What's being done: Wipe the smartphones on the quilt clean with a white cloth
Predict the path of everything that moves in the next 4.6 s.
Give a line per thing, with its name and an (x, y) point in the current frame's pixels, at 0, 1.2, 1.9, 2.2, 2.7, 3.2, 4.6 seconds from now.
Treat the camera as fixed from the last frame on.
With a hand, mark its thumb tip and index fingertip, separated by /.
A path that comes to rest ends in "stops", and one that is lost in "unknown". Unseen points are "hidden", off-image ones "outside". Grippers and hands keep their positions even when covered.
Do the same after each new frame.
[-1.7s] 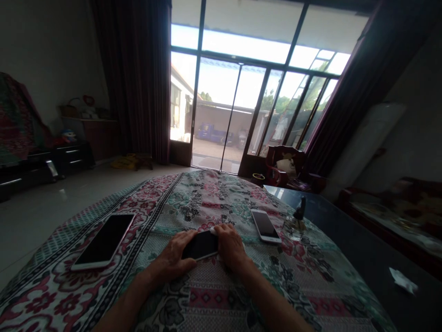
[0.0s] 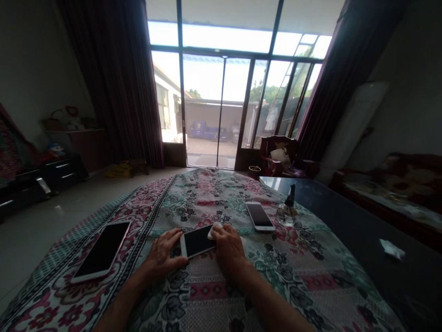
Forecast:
white cloth: (214, 230) (213, 237) (205, 237) (215, 226) (195, 229) (193, 224) (210, 232)
left hand: (184, 256)/(184, 233) (181, 258)/(183, 234) (180, 258)/(183, 233) (181, 258)/(183, 233) (180, 259)/(182, 237) (183, 247)/(184, 233) (191, 249)/(189, 221)
right hand: (215, 240)/(209, 236) (213, 249)/(209, 251) (205, 251)/(199, 246) (217, 236)/(210, 234) (189, 246)/(187, 242) (189, 238)/(186, 237) (214, 243)/(206, 234)

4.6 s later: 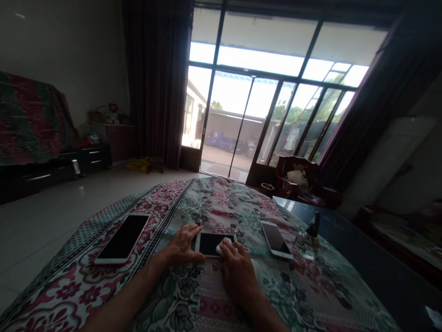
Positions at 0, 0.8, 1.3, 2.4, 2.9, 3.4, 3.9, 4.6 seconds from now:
white cloth: (223, 245) (237, 240) (207, 241) (215, 244) (221, 231) (223, 234) (216, 231) (225, 237)
right hand: (226, 258)/(219, 246) (240, 240)/(236, 245) (202, 255)/(201, 260) (219, 247)/(215, 252) (227, 234)/(220, 232) (228, 244)/(222, 240) (218, 241)/(210, 232) (230, 246)/(222, 238)

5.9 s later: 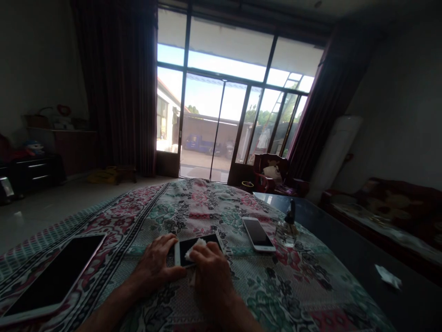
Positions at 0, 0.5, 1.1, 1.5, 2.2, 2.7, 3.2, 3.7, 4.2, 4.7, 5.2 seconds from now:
white cloth: (195, 248) (223, 249) (185, 245) (220, 241) (209, 239) (215, 235) (197, 243) (211, 235) (189, 243) (215, 234) (190, 241)
left hand: (181, 269)/(178, 241) (182, 268)/(178, 240) (179, 268)/(178, 241) (182, 268)/(178, 241) (181, 269)/(179, 242) (178, 266)/(178, 238) (177, 268)/(179, 241) (179, 262)/(175, 239) (179, 262)/(177, 239) (176, 261)/(176, 238) (174, 261)/(176, 239)
right hand: (196, 263)/(186, 260) (230, 248)/(222, 252) (185, 261)/(178, 256) (225, 242)/(216, 237) (213, 251)/(203, 245) (222, 245)/(213, 236) (199, 259)/(191, 253) (213, 246)/(210, 236) (188, 258)/(183, 251) (212, 242)/(211, 238) (186, 259)/(182, 252)

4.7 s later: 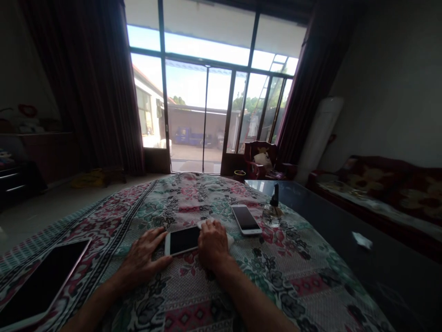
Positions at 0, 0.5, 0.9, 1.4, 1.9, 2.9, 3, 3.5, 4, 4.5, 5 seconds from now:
white cloth: (204, 224) (178, 235) (191, 230) (179, 233) (169, 239) (188, 243) (201, 237) (194, 233) (202, 229) (175, 236) (203, 227)
right hand: (201, 232)/(201, 228) (175, 252)/(172, 246) (187, 241)/(188, 231) (179, 246)/(173, 245) (170, 252)/(164, 249) (186, 256)/(181, 251) (199, 250)/(193, 244) (187, 248)/(182, 242) (201, 236)/(196, 233) (172, 252)/(168, 244) (205, 233)/(199, 229)

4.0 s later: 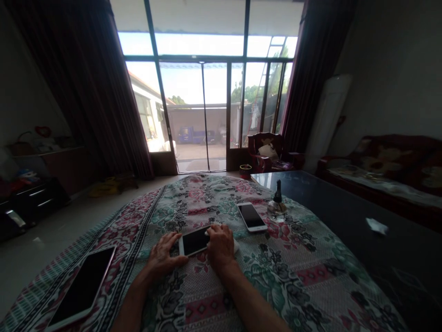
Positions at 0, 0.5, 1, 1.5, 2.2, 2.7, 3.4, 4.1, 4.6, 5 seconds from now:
white cloth: (211, 230) (187, 238) (212, 227) (191, 235) (191, 236) (210, 228) (213, 230) (200, 238) (207, 234) (197, 241)
right hand: (211, 236)/(206, 233) (185, 252)/(181, 246) (214, 233)/(208, 230) (187, 248)/(183, 243) (188, 253)/(184, 245) (213, 235)/(207, 229) (216, 240)/(208, 233) (197, 251)/(196, 245) (206, 245)/(205, 235) (193, 260)/(194, 248)

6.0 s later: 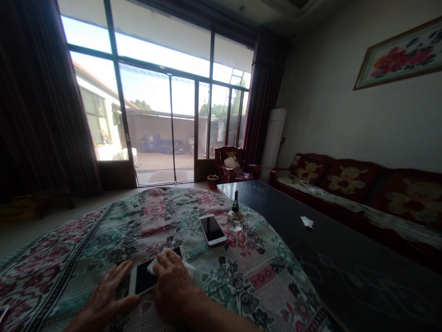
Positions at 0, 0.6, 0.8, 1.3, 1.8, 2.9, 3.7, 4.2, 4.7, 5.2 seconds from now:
white cloth: (156, 264) (173, 250) (162, 256) (157, 259) (156, 261) (151, 271) (150, 271) (148, 263) (173, 253) (174, 265)
right hand: (153, 287)/(151, 266) (177, 264)/(170, 249) (165, 274)/(157, 257) (163, 274)/(155, 260) (160, 280)/(151, 262) (149, 300)/(140, 282) (148, 306)/(139, 285) (149, 283)/(138, 272) (180, 265)/(171, 253) (178, 280)/(169, 273)

